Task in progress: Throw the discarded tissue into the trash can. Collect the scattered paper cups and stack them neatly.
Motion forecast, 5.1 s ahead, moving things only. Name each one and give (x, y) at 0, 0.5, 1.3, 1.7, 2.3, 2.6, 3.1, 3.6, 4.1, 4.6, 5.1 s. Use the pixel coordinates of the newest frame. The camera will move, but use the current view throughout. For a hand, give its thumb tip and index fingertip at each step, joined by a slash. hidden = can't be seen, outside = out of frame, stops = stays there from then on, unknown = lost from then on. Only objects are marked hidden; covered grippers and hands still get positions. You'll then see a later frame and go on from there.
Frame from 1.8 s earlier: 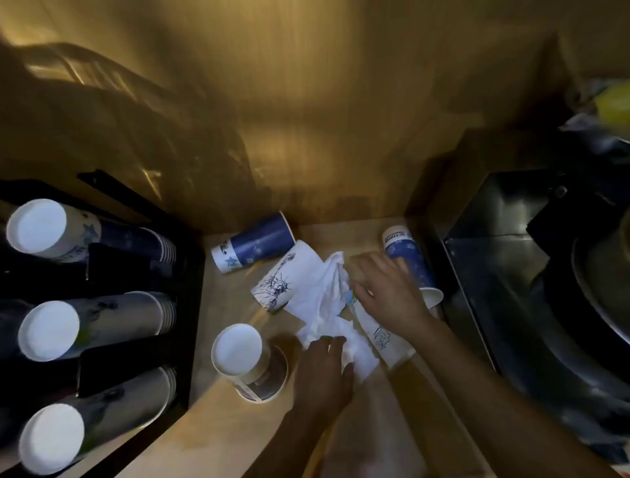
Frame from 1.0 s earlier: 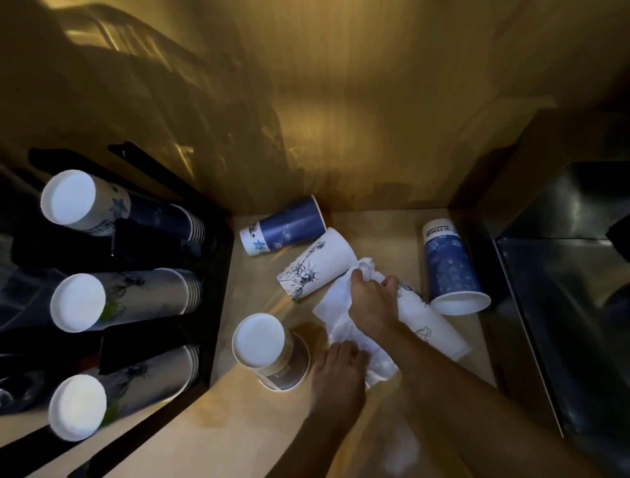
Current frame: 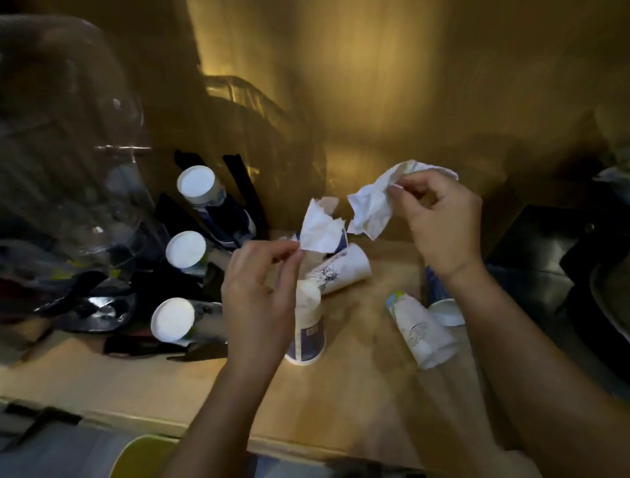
large crumpled white tissue: (382, 197) outside outside outside outside outside hidden hidden hidden hidden hidden
small white tissue piece: (320, 227) outside outside outside hidden hidden hidden hidden hidden hidden hidden
white paper cup with blue-green band: (421, 330) (421, 330) (421, 330) (421, 330) (421, 330) (421, 330) (421, 330) (421, 330) (421, 330) (416, 330) (409, 333)
left hand: (297, 250)/(299, 245) outside outside outside outside outside outside (295, 198)/(290, 189) (335, 212)/(331, 213) (325, 280)/(304, 277) (332, 288)/(316, 268)
right hand: (392, 185)/(393, 181) (28, 271)/(40, 265) (127, 475)/(130, 477) outside outside/(51, 461) outside (13, 277)/(23, 229) (333, 212)/(340, 188) (398, 216)/(402, 202) (392, 297)/(402, 286) (386, 310)/(401, 292)

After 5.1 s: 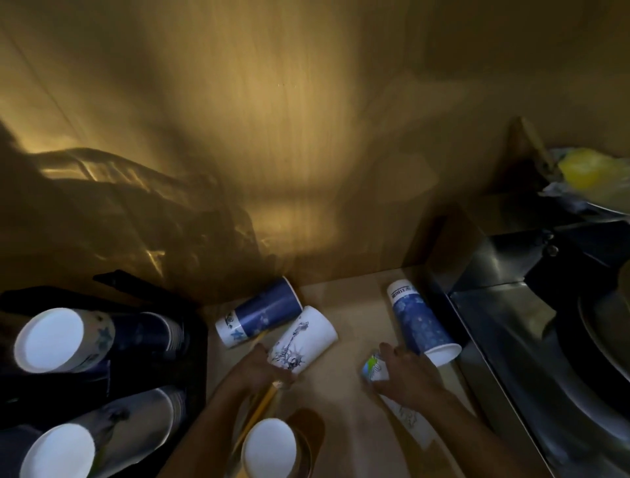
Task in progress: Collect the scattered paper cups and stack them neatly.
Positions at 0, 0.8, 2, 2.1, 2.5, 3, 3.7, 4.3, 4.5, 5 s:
white paper cup with black drawing: (302, 341) (290, 354) hidden hidden hidden hidden hidden hidden hidden hidden
white paper cup with blue-green band: (399, 399) (394, 382) (293, 358) (298, 355) (322, 314) (329, 300) (334, 303) stops
blue paper cup with star print: (259, 312) (259, 312) (259, 312) (259, 312) (259, 312) (259, 312) (269, 312) (344, 304) (394, 366) (393, 404)
blue paper cup with white lettered base: (421, 322) (421, 322) (421, 322) (421, 322) (421, 322) (421, 322) (411, 327) (414, 335) (417, 330) (443, 298)
left hand: (299, 376)/(272, 346) (308, 356)/(288, 314) (285, 335)/(286, 326) (288, 335)/(290, 326) (315, 294)/(315, 289) (314, 273)/(315, 271) (268, 348)/(233, 324) (340, 344)/(313, 277) (385, 365)/(367, 302) (412, 406)/(376, 349)
right hand: (368, 380)/(376, 348) (368, 367)/(374, 325) (281, 363)/(288, 322) (285, 361)/(292, 319) (311, 316)/(321, 283) (324, 308)/(332, 266) (392, 325)/(420, 301) (394, 330)/(424, 309) (395, 331)/(426, 306) (423, 315)/(476, 269)

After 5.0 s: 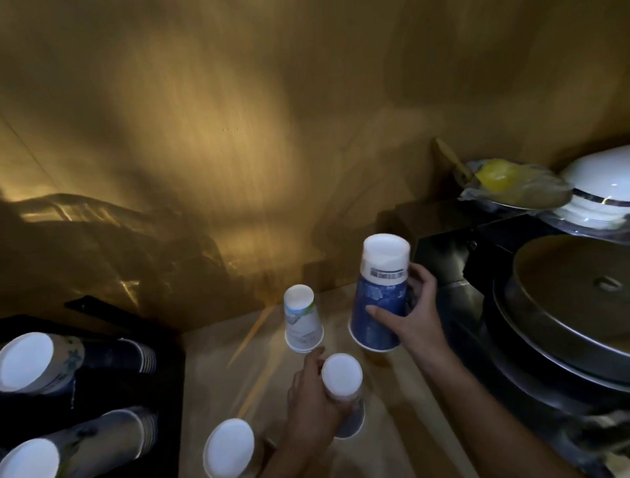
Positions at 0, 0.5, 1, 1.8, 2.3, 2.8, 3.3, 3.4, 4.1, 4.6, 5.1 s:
blue paper cup with star print: (344, 394) (338, 420) hidden hidden hidden hidden hidden hidden hidden hidden hidden
blue paper cup with white lettered base: (380, 294) (358, 343) (349, 391) (332, 353) (326, 358) stops
blue paper cup with floral pattern: (234, 450) (234, 450) (234, 450) (234, 450) (234, 450) (244, 458) (254, 449) (254, 436) (216, 316) (233, 320) (245, 391)
white paper cup with sketch print: hidden hidden hidden hidden hidden hidden hidden hidden (202, 266) (208, 275) (203, 293)
blue paper cup with white seam stripe: hidden hidden hidden hidden hidden hidden hidden hidden (224, 281) (223, 290) (240, 301)
left hand: (365, 396)/(334, 349) (361, 405)/(337, 361) (356, 427)/(338, 392) (334, 365)/(319, 325) (322, 352)/(318, 316) (235, 422)/(240, 435) (244, 427)/(262, 432) (245, 421)/(261, 409) (272, 311)/(180, 255) (276, 315)/(196, 259) (286, 340)/(208, 279)
right hand: (367, 311)/(404, 265) (347, 374)/(377, 308) (336, 420)/(351, 362) (322, 363)/(331, 322) (336, 371)/(356, 336) (277, 439)/(289, 456) (260, 427)/(272, 408) (261, 425)/(273, 389) (274, 312)/(273, 271) (233, 299)/(230, 295) (252, 249)/(251, 267)

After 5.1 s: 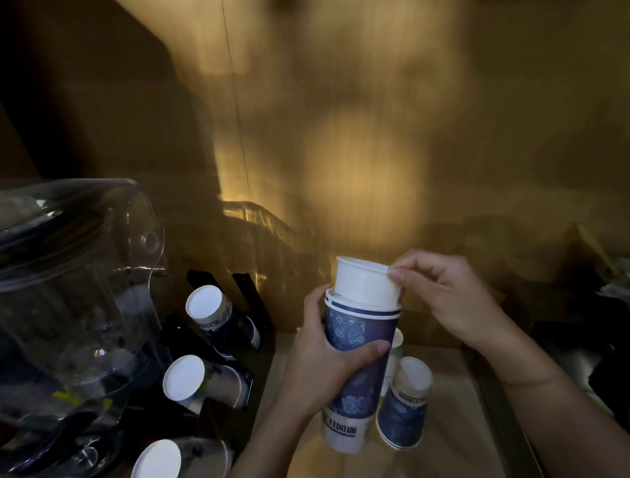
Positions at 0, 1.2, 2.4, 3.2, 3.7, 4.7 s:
blue paper cup with floral pattern: (356, 373) (325, 361) (317, 371) (355, 359) (337, 407) (416, 353)
white paper cup with sketch print: (366, 284) (359, 298) (382, 346) stops
blue paper cup with white seam stripe: (362, 309) (333, 339) (319, 355) (357, 339) (361, 333) (410, 422)
left hand: (393, 351)/(341, 285) (362, 378)/(324, 305) (342, 404)/(301, 338) (384, 385)/(352, 328) (361, 409)/(335, 346) (428, 407)/(401, 341)
right hand: (385, 271)/(385, 283) (386, 316)/(388, 268) (396, 313)/(403, 298) (356, 340)/(360, 352) (377, 316)/(376, 322) (425, 362)/(412, 354)

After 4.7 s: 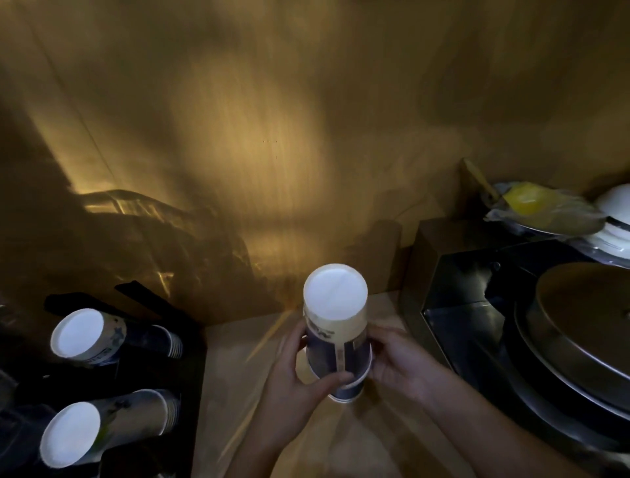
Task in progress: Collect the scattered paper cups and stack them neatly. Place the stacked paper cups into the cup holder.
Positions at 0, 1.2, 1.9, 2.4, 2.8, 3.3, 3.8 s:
blue paper cup with floral pattern: (337, 327) (344, 360) (310, 373) (182, 283) (46, 279) (91, 325) (89, 340)
left hand: (358, 373)/(323, 315) (356, 410)/(333, 353) (291, 415)/(286, 403) (63, 356)/(111, 351) outside/(21, 320) (63, 324)/(60, 316) (140, 275)/(112, 256)
right hand: (352, 325)/(340, 320) (335, 388)/(350, 339) (298, 395)/(305, 345) (146, 343)/(173, 264) outside/(27, 243) (71, 344)/(81, 297) (155, 302)/(166, 275)

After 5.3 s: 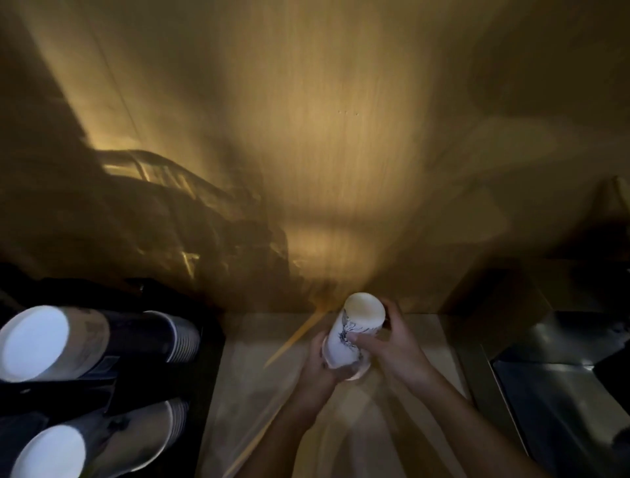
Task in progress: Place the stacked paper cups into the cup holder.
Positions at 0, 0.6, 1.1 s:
white paper cup with sketch print: (353, 333) (194, 407) hidden
left hand: (361, 368)/(346, 335) (169, 371)/(195, 356) outside
right hand: (347, 337)/(363, 302) (234, 392)/(264, 279) outside

